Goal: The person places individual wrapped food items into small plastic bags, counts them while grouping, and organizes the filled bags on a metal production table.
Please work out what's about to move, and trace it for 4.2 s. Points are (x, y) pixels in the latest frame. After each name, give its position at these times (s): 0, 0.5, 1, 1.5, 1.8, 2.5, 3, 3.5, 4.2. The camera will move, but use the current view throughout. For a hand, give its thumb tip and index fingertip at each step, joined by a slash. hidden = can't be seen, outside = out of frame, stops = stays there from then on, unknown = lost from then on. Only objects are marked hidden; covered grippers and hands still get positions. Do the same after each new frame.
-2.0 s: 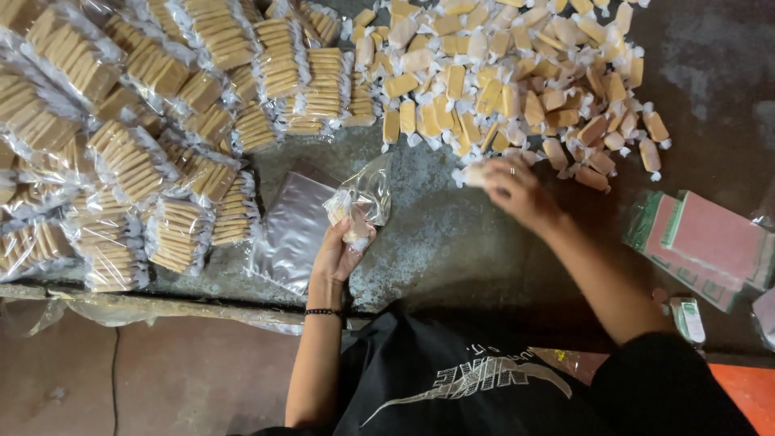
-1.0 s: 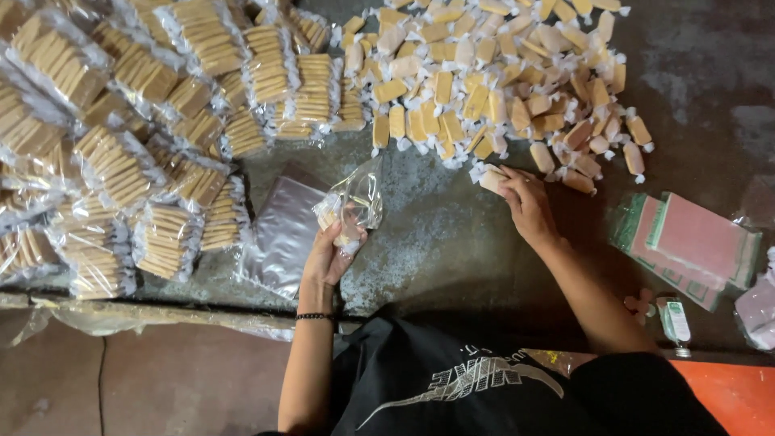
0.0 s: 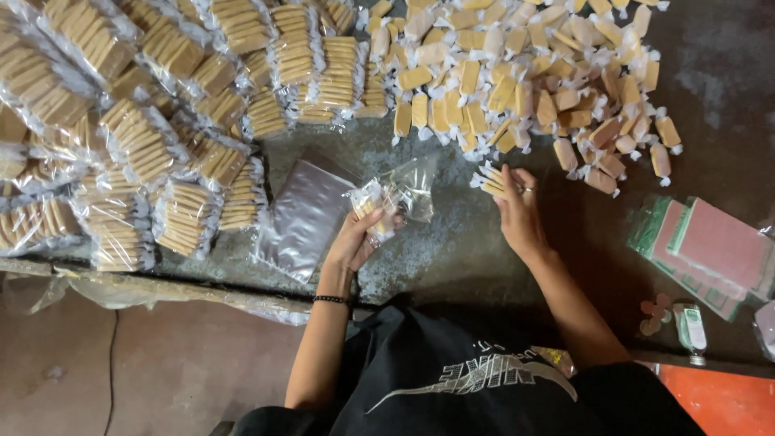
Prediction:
clear plastic bag of wrapped candies: (387, 203) (406, 211) (432, 231) (445, 240) (444, 230) (442, 211) (444, 199) (437, 202) (441, 196)
bunch of wrapped yellow candies: (493, 182) (494, 208) (459, 245) (459, 262) (458, 243) hidden hidden hidden hidden
left hand: (382, 210)/(388, 206) (402, 218)/(407, 213) (431, 242)/(426, 233) (449, 248)/(444, 234) (446, 238)/(439, 230) (444, 218)/(446, 204) (414, 196)/(366, 175) (404, 175)/(372, 158) (415, 146)/(396, 136)
right hand: (498, 199)/(506, 168) (494, 225)/(503, 194) (468, 267)/(451, 236) (473, 282)/(464, 253) (480, 260)/(463, 222) (488, 223)/(474, 212) (478, 186)/(473, 181) (470, 191)/(468, 184) (471, 190)/(469, 184)

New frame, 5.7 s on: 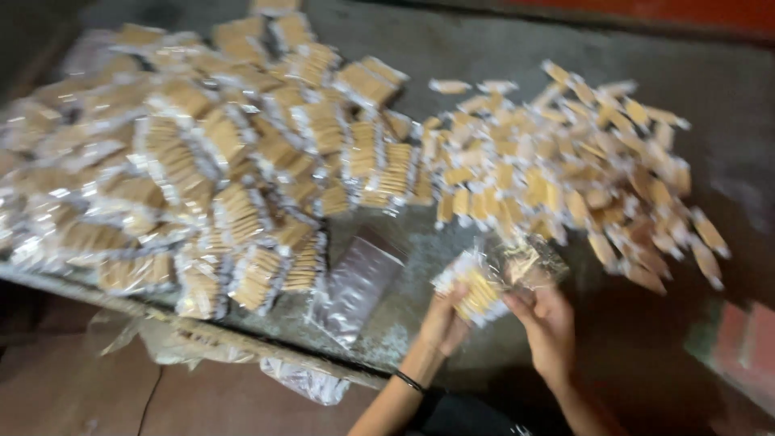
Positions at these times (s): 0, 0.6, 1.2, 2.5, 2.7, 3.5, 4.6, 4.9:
clear plastic bag of wrapped candies: (484, 285) (456, 289) (434, 304) (422, 307) (422, 308) (428, 311) (440, 322) (442, 325)
bunch of wrapped yellow candies: hidden hidden hidden (506, 265) (491, 251) (453, 244) (492, 251) (484, 281)
left hand: (466, 287)/(477, 265) (445, 277)/(447, 272) (415, 282)/(425, 289) (403, 283)/(414, 291) (404, 285)/(414, 291) (409, 285)/(419, 290) (435, 300)/(442, 288) (442, 304)/(448, 287)
right hand: (518, 297)/(534, 262) (493, 275)/(488, 278) (492, 271)/(498, 251) (507, 270)/(503, 255) (494, 255)/(494, 247) (454, 256)/(448, 233) (501, 267)/(484, 246) (501, 288)/(479, 285)

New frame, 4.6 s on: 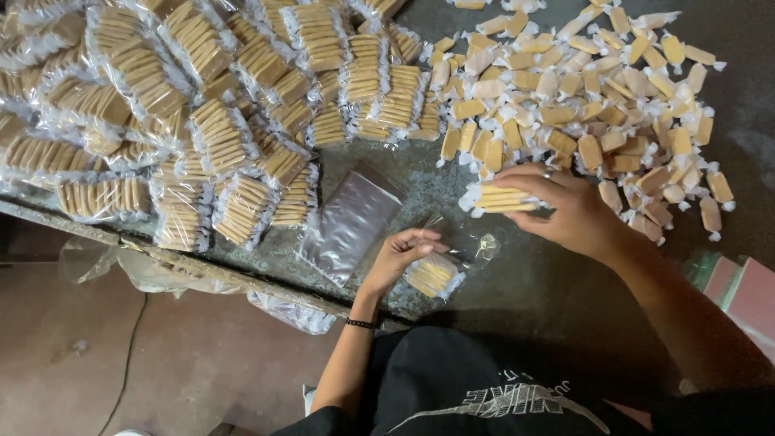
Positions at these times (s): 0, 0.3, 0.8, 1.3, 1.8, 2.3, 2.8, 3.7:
clear plastic bag of wrapped candies: (436, 269) (438, 272) (445, 280) (453, 297) (451, 306) (452, 269) (457, 233) (458, 237)
bunch of wrapped yellow candies: (503, 197) (491, 229) (479, 243) (469, 293) (460, 305) hidden hidden hidden
left hand: (433, 246)/(441, 234) (441, 251)/(447, 233) (460, 266)/(463, 237) (472, 267)/(466, 214) (478, 285)/(456, 287) (492, 245)/(467, 240) (464, 194)/(468, 207) (468, 220)/(464, 214)
right hand: (510, 215)/(496, 191) (507, 237)/(485, 234) (495, 256)/(470, 234) (484, 312)/(449, 259) (478, 307)/(452, 253) (479, 258)/(462, 209) (462, 236)/(455, 225) (477, 210)/(480, 211)

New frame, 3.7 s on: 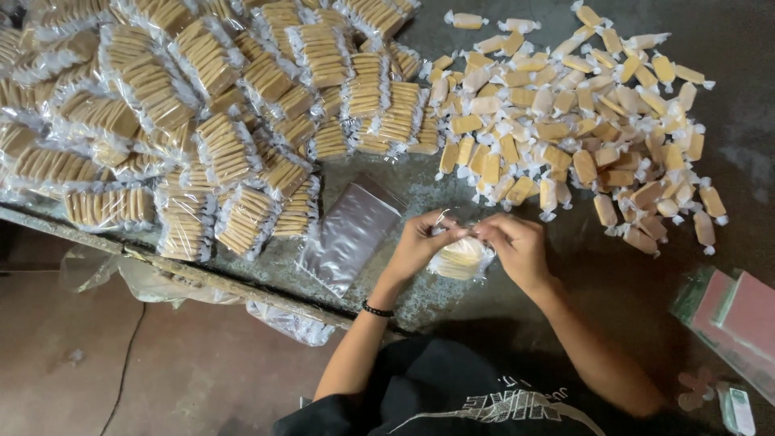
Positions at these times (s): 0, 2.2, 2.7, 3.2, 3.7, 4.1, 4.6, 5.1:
clear plastic bag: hidden hidden (360, 235) (373, 233) (385, 244) (444, 268) (434, 259) (427, 264)
bunch of wrapped yellow candies: hidden hidden hidden hidden hidden (560, 274) (510, 293) (526, 250)
left hand: (468, 236)/(465, 230) (401, 237)/(379, 199) (391, 238)/(382, 223) (384, 224)/(378, 228) (385, 238)/(391, 235) (434, 247)/(440, 236) (413, 252)/(427, 241) (420, 260)/(421, 257)
right hand: (477, 226)/(481, 227) (454, 196)/(448, 194) (463, 265)/(453, 255) (453, 163)/(450, 157) (540, 263)/(520, 265) (562, 288)/(562, 271) (510, 295)/(514, 287) (524, 255)/(525, 241)

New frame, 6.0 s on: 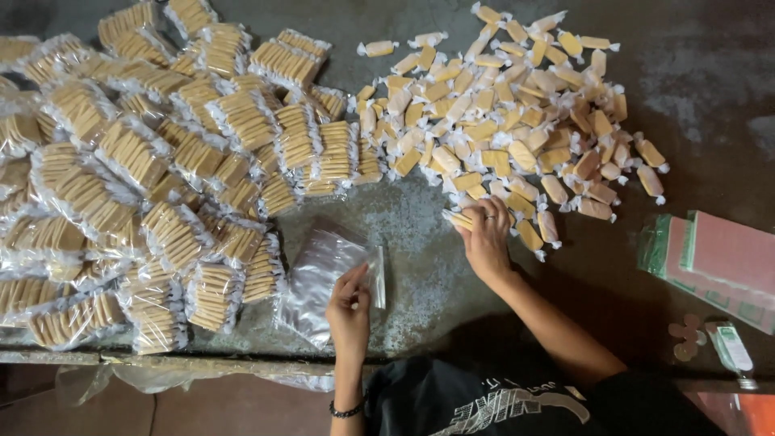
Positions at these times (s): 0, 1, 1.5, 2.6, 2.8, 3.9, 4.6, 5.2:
clear plastic bag: (372, 279) (423, 269) (407, 247) (472, 272) (472, 281) (468, 298) (405, 294) (397, 303)
bunch of wrapped yellow candies: (463, 220) (450, 293) (462, 276) (455, 270) (462, 285) (451, 305) hidden hidden
bunch of wrapped yellow candies: hidden hidden hidden hidden hidden hidden (550, 234) (531, 229)
left hand: (365, 289)/(366, 265) (429, 273)/(430, 250) (443, 284)/(448, 254) (473, 273)/(468, 270) (394, 253)/(428, 248) (462, 299)/(462, 288) (393, 286)/(403, 282) (390, 289)/(409, 267)
right hand: (459, 227)/(466, 212) (441, 300)/(444, 273) (467, 288)/(464, 262) (469, 274)/(471, 263) (456, 296)/(468, 278) (451, 285)/(454, 280) (546, 227)/(564, 219) (525, 239)/(524, 234)

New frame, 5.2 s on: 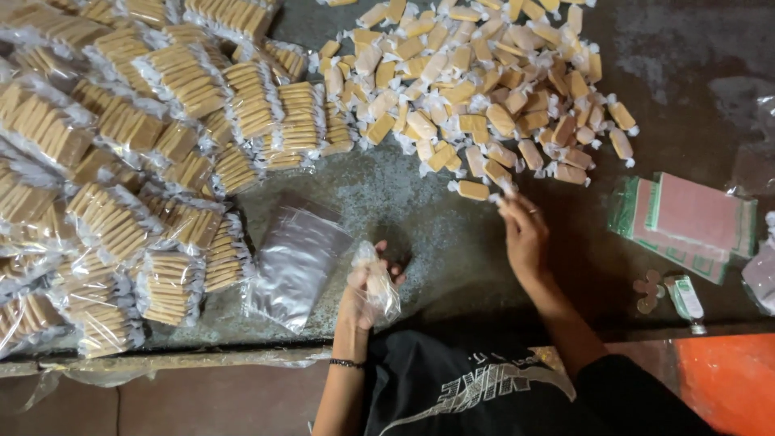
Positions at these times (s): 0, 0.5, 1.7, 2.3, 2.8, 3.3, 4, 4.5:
clear plastic bag: (375, 282) (381, 278) (377, 261) (384, 246) (405, 255) (436, 269) stops
bunch of wrapped yellow candies: (509, 199) (463, 190) (421, 185) (438, 252) (438, 258) (454, 273) (447, 269) (447, 270)
left hand: (368, 269)/(385, 243) (369, 267)/(385, 241) (361, 259)/(373, 250) (373, 246)/(367, 230) (409, 259)/(392, 231) (433, 280)/(420, 234) (426, 266)/(420, 224) (425, 282)/(433, 233)
right hand: (503, 210)/(503, 205) (464, 201)/(462, 190) (429, 190)/(416, 173) (453, 262)/(436, 237) (443, 278)/(430, 247) (465, 300)/(445, 250) (473, 264)/(440, 237) (466, 261)/(456, 253)

